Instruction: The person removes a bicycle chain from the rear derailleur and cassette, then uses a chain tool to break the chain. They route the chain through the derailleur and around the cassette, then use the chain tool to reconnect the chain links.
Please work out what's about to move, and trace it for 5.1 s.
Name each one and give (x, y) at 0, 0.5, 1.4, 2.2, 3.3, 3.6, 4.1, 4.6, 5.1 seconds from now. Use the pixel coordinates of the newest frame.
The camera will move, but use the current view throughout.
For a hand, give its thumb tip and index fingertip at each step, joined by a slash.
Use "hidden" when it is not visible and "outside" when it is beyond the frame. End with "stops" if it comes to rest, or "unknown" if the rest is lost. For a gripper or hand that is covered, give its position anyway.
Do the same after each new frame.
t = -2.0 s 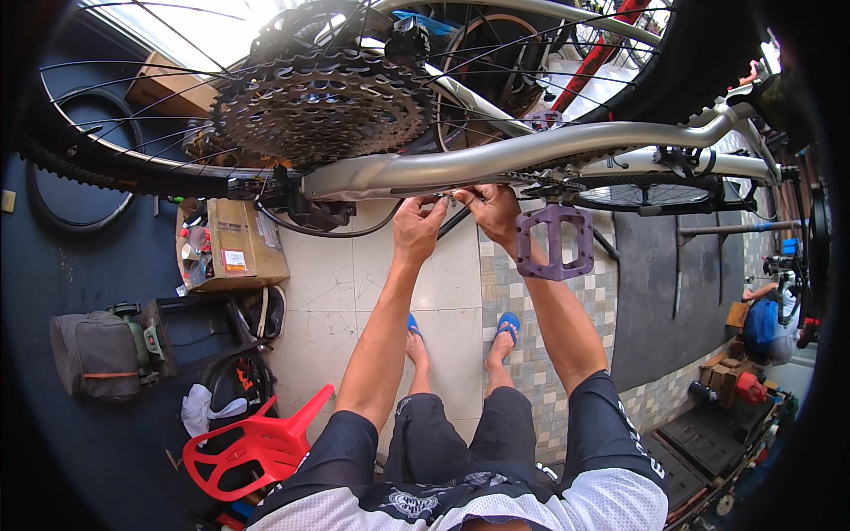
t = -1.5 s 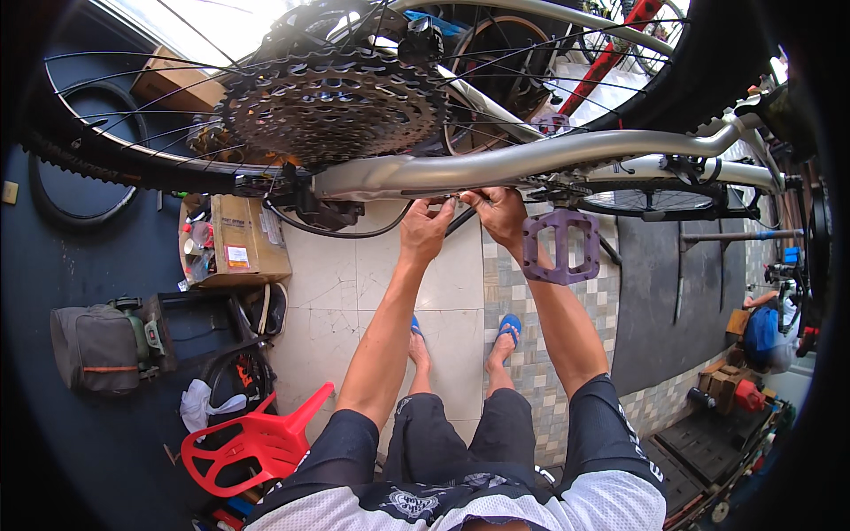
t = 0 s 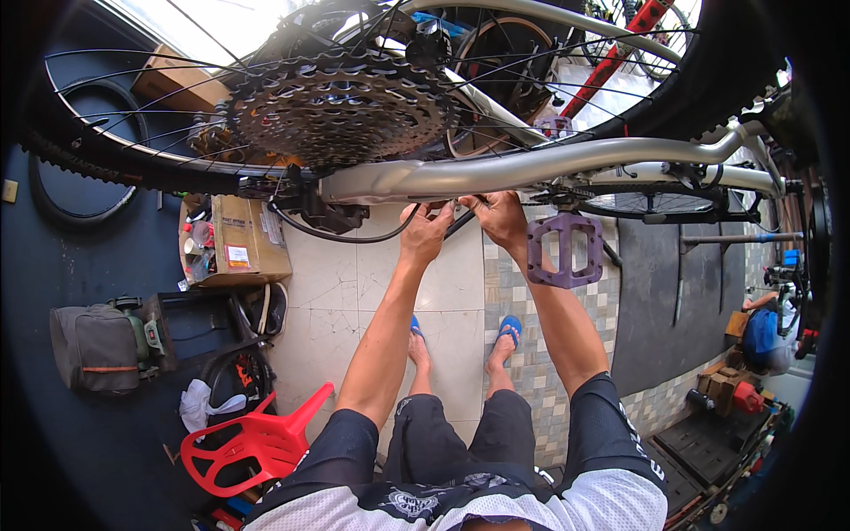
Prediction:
bicycle chain: (452, 200) (454, 200) (407, 212) (468, 194) (327, 217) stops
left hand: (452, 203)/(451, 198) (451, 201)/(450, 196) (416, 216)/(415, 209) (367, 242)/(359, 233) (455, 355)/(458, 336) (475, 377)/(494, 364) (468, 512)/(478, 510) outside outside
right hand: (460, 197)/(461, 190) (460, 196)/(459, 189) (460, 222)/(461, 219) (501, 231)/(499, 216) (537, 390)/(552, 376) (485, 476)/(501, 472) outside outside outside

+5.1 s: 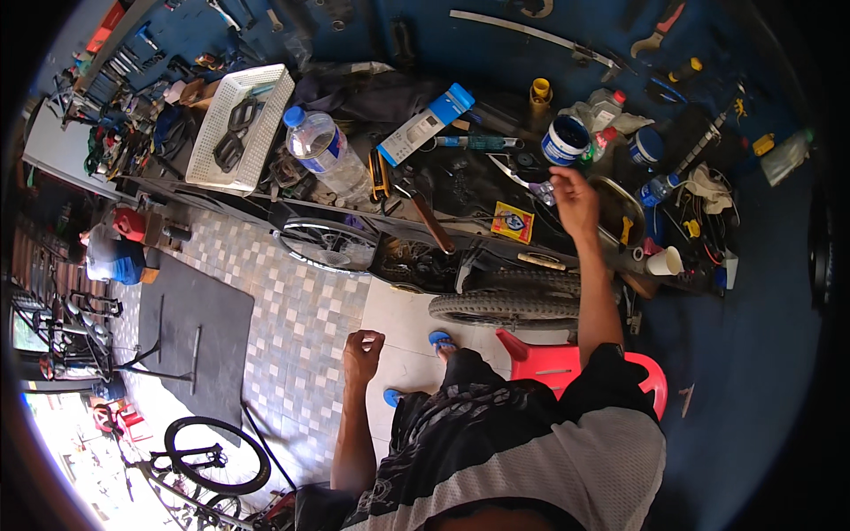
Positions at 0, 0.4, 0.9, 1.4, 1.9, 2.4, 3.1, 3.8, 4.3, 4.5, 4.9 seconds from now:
small metal chain breaker tool: (543, 192) (543, 192) (543, 192) (432, 298) (309, 399) outside (335, 509) (350, 523) (336, 528) (337, 530) (343, 530)
left hand: (382, 335)/(376, 335) (387, 336)/(380, 336) (381, 352)/(374, 352) (379, 360)/(373, 359) (357, 427)/(311, 420) outside outside outside outside stops
right hand: (551, 180)/(550, 172) (543, 166)/(540, 156) (554, 137)/(551, 124) (522, 150)/(510, 137) (320, 394)/(304, 386) outside (331, 516)/(332, 513) outside/(346, 529) outside stops

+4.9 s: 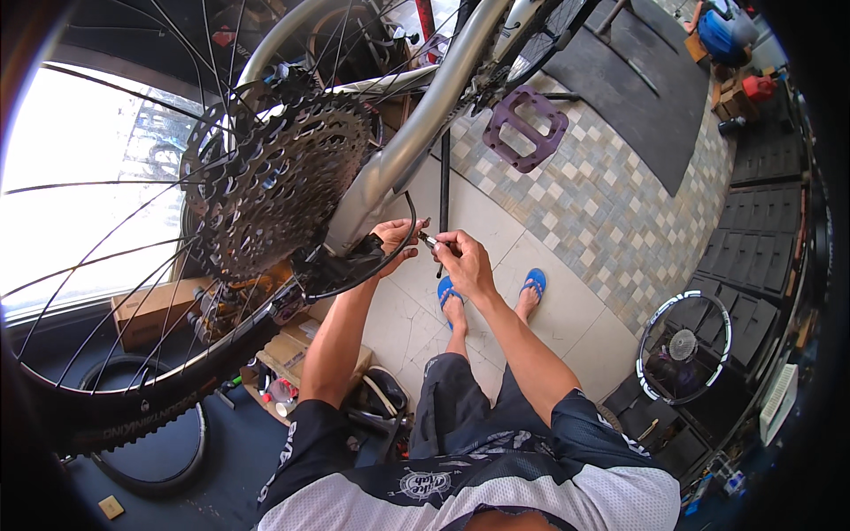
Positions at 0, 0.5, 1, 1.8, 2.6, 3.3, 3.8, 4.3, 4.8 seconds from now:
bicycle chain: (398, 250) (398, 250) (403, 242) (404, 230) stops
small metal chain breaker tool: (433, 243) (431, 246) (430, 238) (425, 227) (424, 232) (431, 233) (428, 223) (430, 220) (424, 229)
right hand: (438, 247)/(439, 243) (434, 247)/(435, 244) (429, 238)/(430, 235) (433, 224)/(428, 222) (424, 236)/(426, 229) (433, 240)/(435, 230) stops

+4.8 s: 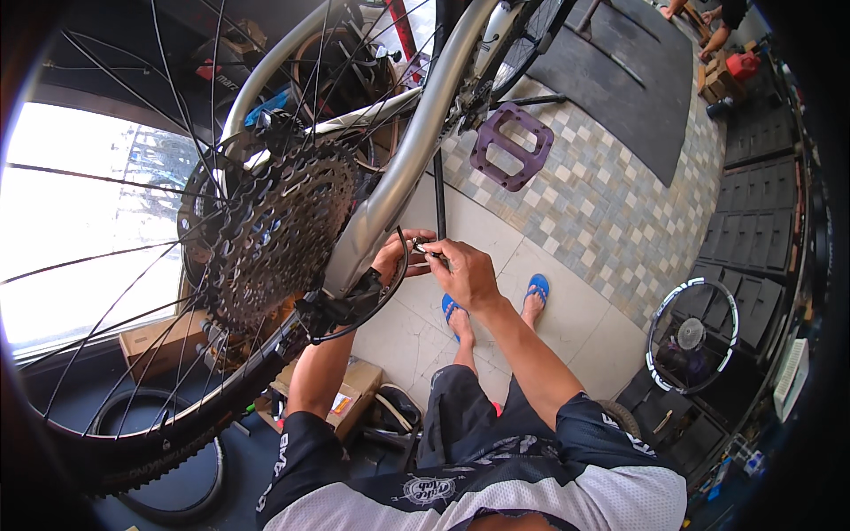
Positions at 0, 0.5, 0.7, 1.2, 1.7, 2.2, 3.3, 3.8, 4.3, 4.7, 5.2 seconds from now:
left hand: (410, 239)/(429, 235) (416, 245)/(431, 245) (415, 244)/(430, 244) (421, 240)/(427, 257) (416, 244)/(432, 250) (416, 242)/(431, 244) (409, 247)/(414, 241) (412, 242)/(410, 247) (404, 242)/(402, 247) (410, 245)/(424, 239) (420, 245)/(433, 245)
right hand: (431, 259)/(430, 246) (437, 259)/(438, 250) (433, 263)/(435, 253) (436, 266)/(437, 258) (434, 266)/(436, 258) (435, 265)/(437, 257) (429, 265)/(434, 261) (429, 264)/(435, 258) (426, 263)/(433, 257) (429, 264)/(434, 260) (438, 267)/(443, 263)

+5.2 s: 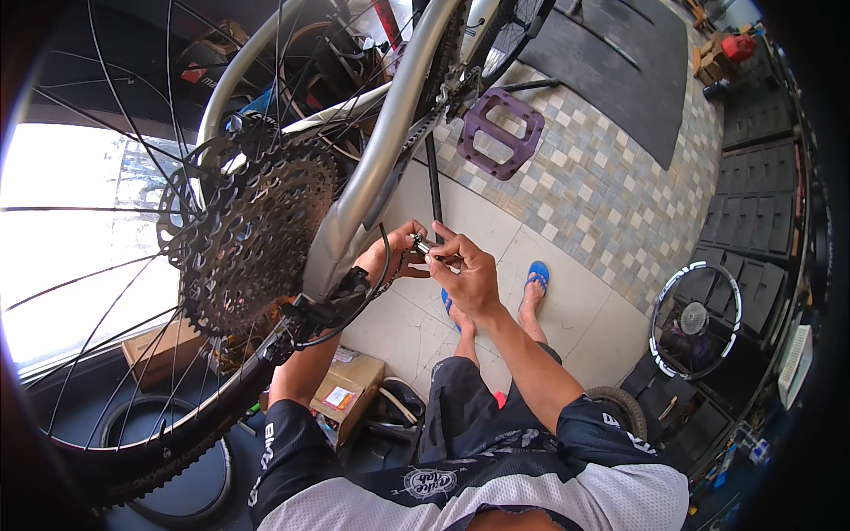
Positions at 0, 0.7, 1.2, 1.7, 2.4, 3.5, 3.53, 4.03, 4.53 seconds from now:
bicycle chain: (397, 267) (400, 269) (399, 272) (400, 273) (398, 272) (396, 274) (397, 275) (395, 275) (398, 284)
left hand: (410, 238)/(425, 238) (410, 246)/(431, 241) (414, 251)/(438, 248) (419, 252)/(426, 262) (409, 253)/(433, 263) (399, 241)/(420, 255) (399, 241)/(421, 254) (394, 217)/(432, 244) (404, 223)/(431, 255)
right hand: (430, 261)/(435, 256) (431, 250)/(426, 236) (431, 251)/(431, 241) (431, 249)/(440, 245) (432, 250)/(438, 255) (436, 259)/(447, 225) (431, 263)/(440, 229) (421, 261)/(417, 236) (420, 269)/(422, 253)

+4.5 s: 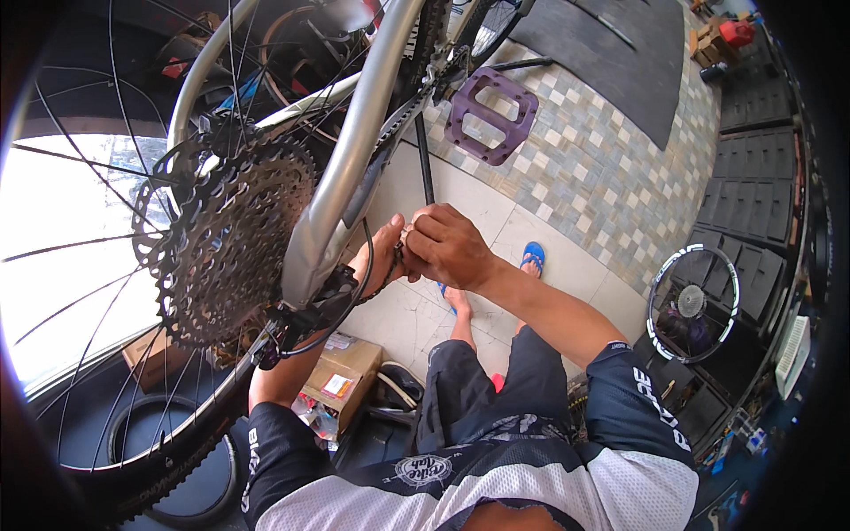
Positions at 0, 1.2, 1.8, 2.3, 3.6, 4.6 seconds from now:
bicycle chain: (389, 275) (367, 301) (382, 271) (381, 267) (385, 259) (381, 268)
small metal chain breaker tool: (405, 248) (419, 264) (412, 236) (414, 236) (414, 237) (405, 249)
left hand: (393, 212)/(423, 244) (377, 207)/(432, 246) (388, 208)/(424, 232) (395, 213)/(423, 226) (394, 211)/(416, 230) (390, 207)/(404, 248)
right hand: (411, 259)/(413, 243) (411, 275)/(420, 238) (430, 281)/(429, 260) (447, 278)/(429, 254) (421, 253)/(431, 241) (419, 269)/(435, 244)

